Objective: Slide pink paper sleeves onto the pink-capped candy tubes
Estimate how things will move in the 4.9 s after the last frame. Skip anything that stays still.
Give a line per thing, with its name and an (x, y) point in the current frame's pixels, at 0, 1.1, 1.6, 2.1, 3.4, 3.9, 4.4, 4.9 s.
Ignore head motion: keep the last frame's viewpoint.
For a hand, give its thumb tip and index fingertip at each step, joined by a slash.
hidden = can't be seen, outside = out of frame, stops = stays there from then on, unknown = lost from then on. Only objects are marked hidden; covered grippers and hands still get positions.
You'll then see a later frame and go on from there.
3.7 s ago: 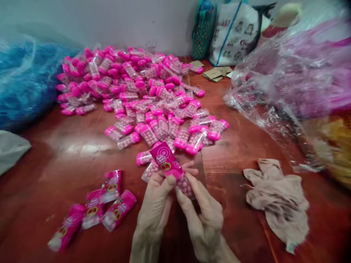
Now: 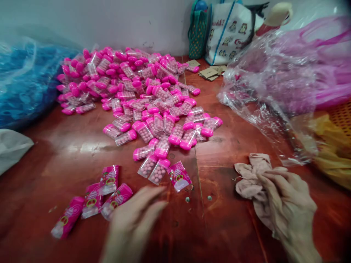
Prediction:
pink printed sleeve: (180, 176) (193, 167) (183, 173) (189, 175) (185, 186) (159, 180) (158, 160) (165, 162)
pink-capped candy tube: hidden hidden hidden hidden hidden hidden (190, 170) (183, 178)
right hand: (265, 180)/(261, 178) (194, 172)/(196, 170) (188, 181)/(188, 183) (198, 176)/(198, 194) (188, 181)/(185, 193) (193, 143)/(182, 134) (187, 161)/(182, 171) (178, 172)/(173, 168)

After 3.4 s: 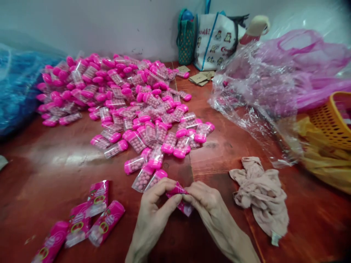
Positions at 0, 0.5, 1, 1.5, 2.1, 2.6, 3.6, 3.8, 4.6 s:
pink printed sleeve: (180, 198) (152, 195) (151, 173) (158, 175) (164, 167) (168, 165) (156, 161) (154, 161) (149, 170)
pink-capped candy tube: hidden hidden (183, 185) (177, 193) (177, 191) (183, 189) (170, 181) (168, 181) (161, 188)
left hand: (179, 194)/(180, 194) (142, 181)/(145, 180) (137, 170)/(134, 168) (150, 170)/(143, 163) (165, 175)/(169, 170) (176, 178)/(178, 175) (161, 170)/(167, 173) (156, 170)/(165, 169) (153, 169)/(162, 166)
right hand: (183, 194)/(181, 207) (187, 151)/(175, 143) (180, 175)/(175, 185) (171, 187)/(167, 182) (169, 191)/(174, 181) (174, 189)/(179, 183) (177, 191)/(173, 177) (174, 192)/(171, 177) (170, 199)/(165, 183)

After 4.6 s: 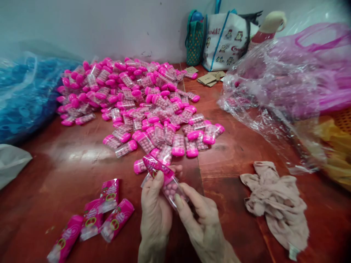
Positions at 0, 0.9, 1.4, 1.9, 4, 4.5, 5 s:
pink printed sleeve: (159, 171) (164, 168) (165, 168) (169, 169) hidden hidden hidden
pink-capped candy tube: (171, 190) (174, 187) (172, 185) (173, 179) hidden hidden hidden
pile of pink-capped candy tubes: (134, 99) (134, 99) (134, 99) (134, 99) (132, 101) (134, 107) (146, 116)
left hand: (164, 170)/(172, 168) (165, 175)/(180, 173) (162, 171)/(176, 167) (175, 174)/(185, 171) (76, 82)/(75, 93) (108, 91)/(106, 93) (130, 102)/(124, 94)
right hand: (180, 202)/(176, 185) (182, 201)/(178, 182) (183, 196)/(178, 182) (176, 190)/(173, 182) unknown

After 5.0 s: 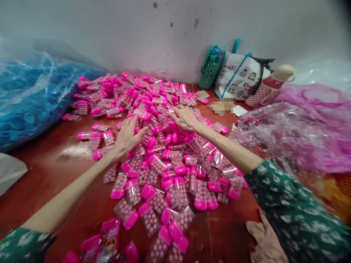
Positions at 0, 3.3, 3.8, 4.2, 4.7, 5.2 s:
pile of pink-capped candy tubes: (159, 142) (185, 131) stops
bundle of pink sleeves: hidden hidden (288, 139) (322, 184) (283, 199) (278, 178)
clear plastic bag: (280, 139) (274, 139) (286, 147) stops
right hand: (170, 118)/(171, 113) (253, 125)/(256, 119) (289, 148)/(282, 143) (337, 193)/(300, 203) (310, 165)/(284, 170) (254, 137)/(254, 131)

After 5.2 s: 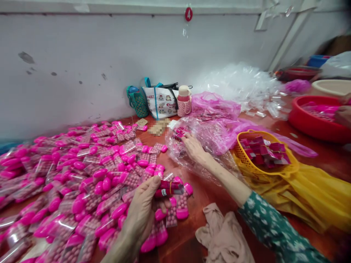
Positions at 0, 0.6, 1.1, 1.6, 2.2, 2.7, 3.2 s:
bundle of pink sleeves: (169, 190) (193, 165) (194, 143) (185, 134) (182, 203) (180, 210) (178, 211)
clear plastic bag: (197, 146) (196, 139) (202, 145) (207, 149) (201, 151) stops
left hand: (164, 177)/(167, 187) (187, 157)/(188, 167) (192, 135)/(192, 134) (179, 132)/(180, 131) (187, 206)/(184, 189) (179, 212)/(177, 197) (179, 216)/(171, 198)
right hand: (181, 147)/(180, 141) (178, 133)/(178, 130) (193, 119)/(192, 117) (191, 126)/(189, 125) (190, 198)/(182, 191) (191, 208)/(185, 212) (198, 220)/(184, 216)

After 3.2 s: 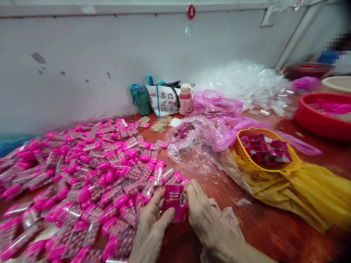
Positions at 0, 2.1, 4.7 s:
bundle of pink sleeves: (174, 202) (185, 147) (168, 227)
left hand: (176, 207)/(169, 191) (176, 141)/(177, 143) (168, 235)/(168, 218)
right hand: (194, 212)/(180, 207) (185, 158)/(180, 139) unknown

